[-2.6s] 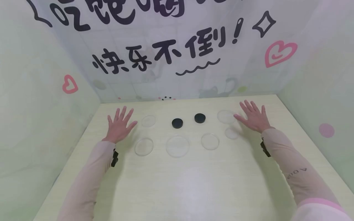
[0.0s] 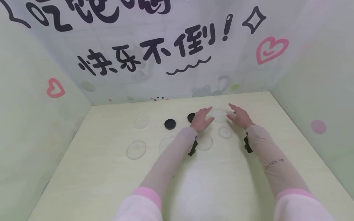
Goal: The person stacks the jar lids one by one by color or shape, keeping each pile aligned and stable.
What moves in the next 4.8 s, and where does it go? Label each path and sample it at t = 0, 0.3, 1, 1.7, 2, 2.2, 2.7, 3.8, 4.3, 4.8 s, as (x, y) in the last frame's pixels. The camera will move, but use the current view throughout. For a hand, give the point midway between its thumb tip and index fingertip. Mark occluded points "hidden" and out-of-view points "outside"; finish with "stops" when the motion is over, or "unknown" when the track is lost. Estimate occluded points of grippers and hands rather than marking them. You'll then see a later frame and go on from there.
clear round lid: (220, 115) (220, 115) (220, 116) (218, 118) (216, 120) (216, 120) (216, 120) (209, 115) (202, 115) (189, 120)
left hand: (214, 112) (215, 113) (214, 115) (212, 118) (212, 119) (211, 120) (212, 120) (201, 112) (194, 114) (182, 118)
right hand: (230, 109) (232, 112) (231, 114) (228, 117) (227, 118) (227, 117) (226, 116) (218, 112) (212, 112) (199, 116)

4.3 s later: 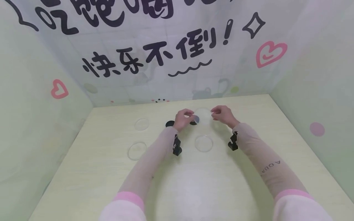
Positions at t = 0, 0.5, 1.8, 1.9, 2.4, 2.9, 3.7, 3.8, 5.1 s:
clear round lid: (203, 116) (191, 120) (173, 140) (172, 142) (172, 145) stops
left hand: (195, 115) (183, 119) (166, 138) (165, 138) (164, 140) (165, 140) (165, 141) (165, 141) (164, 137)
right hand: (213, 114) (200, 117) (182, 136) (182, 137) (180, 139) (181, 139) (180, 139) (180, 139) (181, 134)

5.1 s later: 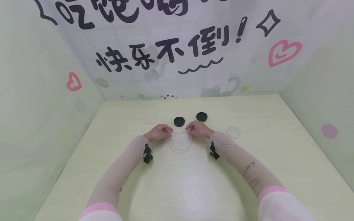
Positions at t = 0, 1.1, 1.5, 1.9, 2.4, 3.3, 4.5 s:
clear round lid with darker rim: hidden (145, 144) (145, 144) (145, 144) (145, 145) (147, 143) (172, 133)
left hand: (172, 134) (146, 127) (142, 131) (142, 136) (140, 139) (141, 138) (166, 128)
right hand: (189, 132) (165, 126) (156, 130) (153, 135) (152, 137) (153, 136) (178, 126)

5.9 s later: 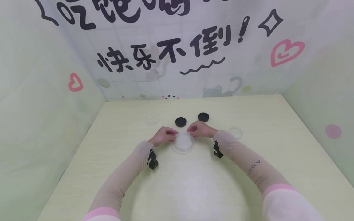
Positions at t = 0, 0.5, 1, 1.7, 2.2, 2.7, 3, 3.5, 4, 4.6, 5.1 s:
left hand: (177, 136) (178, 137) (178, 137) (179, 131) (190, 131) (204, 134) (207, 135) (208, 136) (208, 137) (208, 137) (207, 131)
right hand: (190, 134) (190, 134) (191, 134) (197, 129) (204, 129) (212, 129) (215, 130) (216, 133) (218, 136) (219, 135) (219, 130)

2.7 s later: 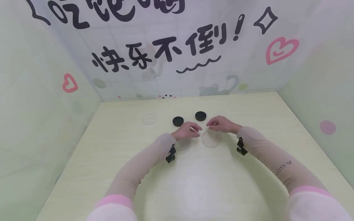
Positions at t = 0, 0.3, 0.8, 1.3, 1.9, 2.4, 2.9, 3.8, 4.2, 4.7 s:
clear round lid: (211, 139) (211, 139) (211, 140) (211, 140) (211, 141) (209, 136) (201, 131) (182, 135) (180, 138) (180, 140)
left hand: (201, 133) (204, 134) (205, 135) (205, 136) (206, 135) (204, 130) (196, 125) (178, 129) (174, 132) (175, 134)
right hand: (209, 127) (212, 128) (213, 132) (215, 134) (216, 134) (216, 128) (208, 125) (189, 128) (186, 131) (186, 133)

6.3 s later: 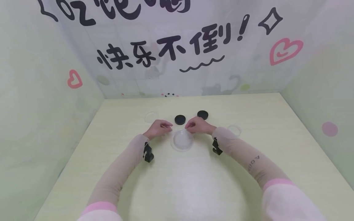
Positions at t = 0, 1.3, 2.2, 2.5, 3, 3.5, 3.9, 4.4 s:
small clear round lid: (152, 117) (152, 117) (151, 117) (150, 117) (150, 118) (151, 121) (152, 124) (152, 125)
left hand: (172, 128) (147, 120) (145, 120) (145, 120) (146, 121) (146, 123) stops
right hand: (187, 130) (162, 119) (158, 118) (158, 117) (158, 117) (159, 120) stops

